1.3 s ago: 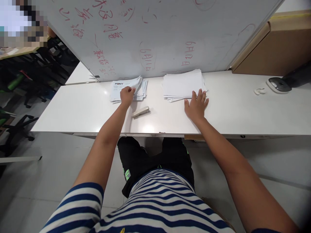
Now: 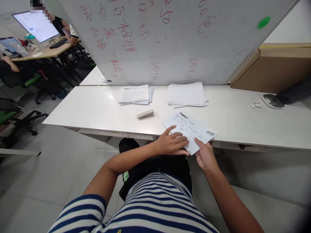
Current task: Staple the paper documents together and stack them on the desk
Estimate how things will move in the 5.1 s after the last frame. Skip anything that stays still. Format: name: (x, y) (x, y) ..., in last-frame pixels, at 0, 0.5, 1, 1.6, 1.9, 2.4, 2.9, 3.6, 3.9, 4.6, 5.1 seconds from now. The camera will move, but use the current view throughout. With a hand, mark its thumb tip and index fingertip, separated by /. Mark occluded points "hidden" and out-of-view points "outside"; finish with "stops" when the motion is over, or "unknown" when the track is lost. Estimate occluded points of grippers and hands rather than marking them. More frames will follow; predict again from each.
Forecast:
pale blue PONY sheet with QR code: (190, 131) (185, 136) (182, 135) (181, 135) (181, 135) (182, 137) hidden hidden hidden hidden hidden
white PONY text document: (135, 94) (135, 94) (139, 90) (138, 89) (137, 88) (164, 106) (182, 135) (182, 134) (170, 135) (172, 145) (164, 123)
left hand: (186, 151)/(187, 143) (147, 96)/(139, 92) (145, 98)/(138, 94) (143, 98)/(139, 96) (141, 97)/(139, 98) (163, 120)/(162, 116) (179, 156)/(181, 147) (152, 114)/(149, 107) (148, 110)/(151, 110) (151, 140)/(150, 132) (157, 120)/(159, 118)
right hand: (193, 137)/(194, 132) (193, 141)/(194, 138) (191, 140)/(192, 137) (190, 140)/(190, 137) (190, 140)/(190, 137) (195, 136)/(189, 135) (188, 142)/(187, 138) (189, 144)/(189, 137) (180, 143)/(180, 137) (186, 154)/(186, 148) (183, 122)/(184, 119)

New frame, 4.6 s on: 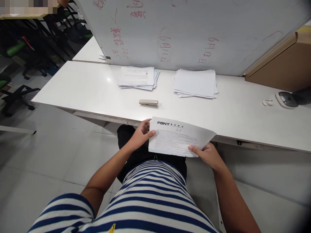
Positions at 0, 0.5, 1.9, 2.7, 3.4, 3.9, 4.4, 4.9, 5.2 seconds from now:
white PONY text document: (179, 137) (181, 106) (179, 110) (178, 118) (174, 122) (171, 121) stops
left hand: (154, 129)/(153, 121) (163, 108)/(164, 106) (163, 109)/(163, 109) (164, 118)/(163, 118) (156, 96)/(158, 97) stops
right hand: (188, 146)/(188, 140) (190, 113)/(190, 110) (185, 115)/(186, 112) (185, 126)/(186, 123) (180, 129)/(180, 125) (178, 129)/(177, 125) stops

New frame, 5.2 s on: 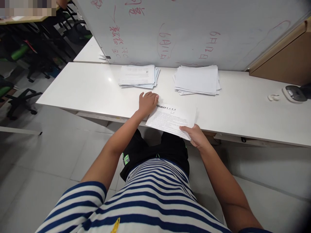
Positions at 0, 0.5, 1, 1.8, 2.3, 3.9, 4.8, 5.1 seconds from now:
white PONY text document: (173, 119) (173, 119) (173, 120) (186, 123) (201, 123) (198, 123) (201, 85) (202, 76)
left hand: (157, 96)/(160, 97) (158, 96)/(160, 96) (158, 96)/(160, 97) (157, 95)/(159, 98) (157, 95)/(158, 98) (151, 103)/(150, 97) (151, 104)/(149, 99) (152, 104)/(149, 99)
right hand: (179, 127)/(179, 123) (179, 127)/(179, 122) (179, 126)/(179, 122) (191, 129)/(192, 125) (205, 133)/(208, 124) (204, 133)/(207, 123) unknown

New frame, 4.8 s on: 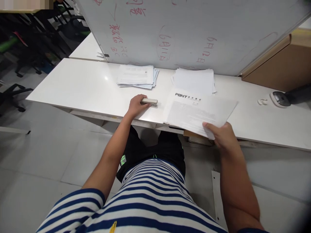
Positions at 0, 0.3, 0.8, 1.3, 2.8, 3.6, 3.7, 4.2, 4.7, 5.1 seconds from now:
white PONY text document: (198, 87) (199, 79) (193, 82) (196, 79) stops
printed sheet with round seal: (136, 74) (136, 74) (136, 74) (136, 74) (171, 98) (182, 104) (182, 104) (183, 102) hidden hidden
blank white sheet: hidden hidden hidden hidden (138, 73) (137, 73) (137, 73) (163, 69) (191, 102) (190, 103)
left hand: (150, 104)/(148, 99) (150, 104)/(148, 99) (151, 105)/(148, 100) (148, 82)/(144, 78) (174, 107)/(173, 109) (149, 81)/(140, 75) (148, 81)/(141, 75) (159, 81)/(153, 76) (189, 118)/(186, 105) (181, 118)/(188, 108)

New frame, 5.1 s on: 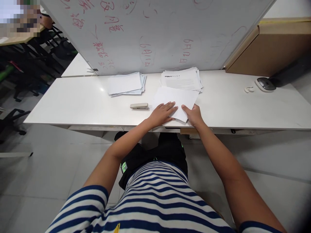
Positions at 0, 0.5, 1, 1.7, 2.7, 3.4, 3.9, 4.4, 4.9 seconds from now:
blank white sheet: (175, 103) (174, 103) (172, 104) (178, 97) hidden hidden hidden hidden hidden
blank white document: (124, 83) (124, 83) (124, 83) (125, 82) (176, 103) (180, 109) (169, 112) (168, 112) (176, 120)
left hand: (173, 118)/(177, 108) (168, 113)/(180, 108) (171, 116)/(183, 110) (137, 87)/(128, 84) (180, 114)/(177, 106) (165, 106)/(154, 91) (156, 113)/(155, 111) (157, 114)/(157, 112) (149, 108)/(148, 101)
right hand: (181, 105)/(183, 104) (180, 105)/(181, 105) (181, 105)/(180, 105) (186, 103)/(186, 103) (191, 99)/(180, 103) (194, 110)/(191, 107) (177, 116)/(178, 109) (177, 115)/(177, 110) (184, 127)/(186, 126)

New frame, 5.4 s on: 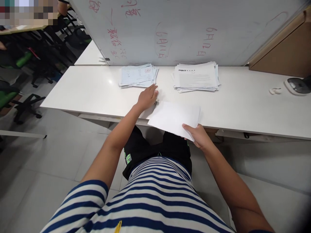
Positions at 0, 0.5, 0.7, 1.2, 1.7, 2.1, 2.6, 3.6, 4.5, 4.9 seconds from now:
blank white document: (175, 118) (173, 118) (173, 118) (173, 119) (172, 118) (173, 119) (179, 121) (188, 128) (205, 86) (194, 75)
left hand: (159, 90)/(158, 87) (158, 92)/(159, 89) (158, 92)/(159, 90) (158, 93)/(160, 92) (159, 94)/(160, 93) (159, 93)/(161, 94) (158, 91)/(158, 95) (157, 91)/(157, 98) stops
right hand: (182, 124)/(183, 124) (179, 123)/(181, 124) (179, 123)/(180, 124) (179, 124)/(180, 123) (179, 124)/(180, 123) (179, 124)/(180, 123) (186, 126)/(187, 125) (196, 134)/(197, 125) (212, 92)/(216, 90) (207, 77)/(205, 76)

